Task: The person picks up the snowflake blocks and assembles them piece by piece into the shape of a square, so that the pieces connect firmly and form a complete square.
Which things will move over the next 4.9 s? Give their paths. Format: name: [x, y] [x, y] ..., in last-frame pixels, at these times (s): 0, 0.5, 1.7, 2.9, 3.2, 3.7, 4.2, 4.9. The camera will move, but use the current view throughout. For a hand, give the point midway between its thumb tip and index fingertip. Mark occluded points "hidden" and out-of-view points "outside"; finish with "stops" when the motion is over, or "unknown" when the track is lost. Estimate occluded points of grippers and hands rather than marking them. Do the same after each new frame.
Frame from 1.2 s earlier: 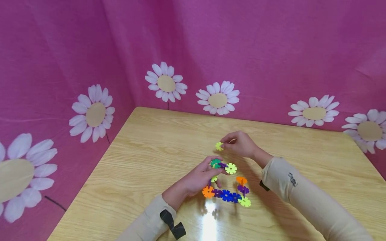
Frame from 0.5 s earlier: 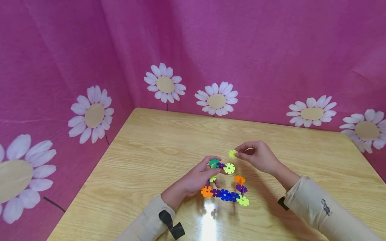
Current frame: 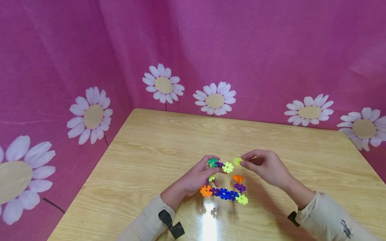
multicolored square frame of snowflake blocks: [224, 192] [225, 193] [228, 192] [227, 187] [227, 185] [229, 187] [231, 188] [234, 189]
right hand: [240, 161] [243, 169] [243, 171] [245, 168] [250, 164] [250, 164] stops

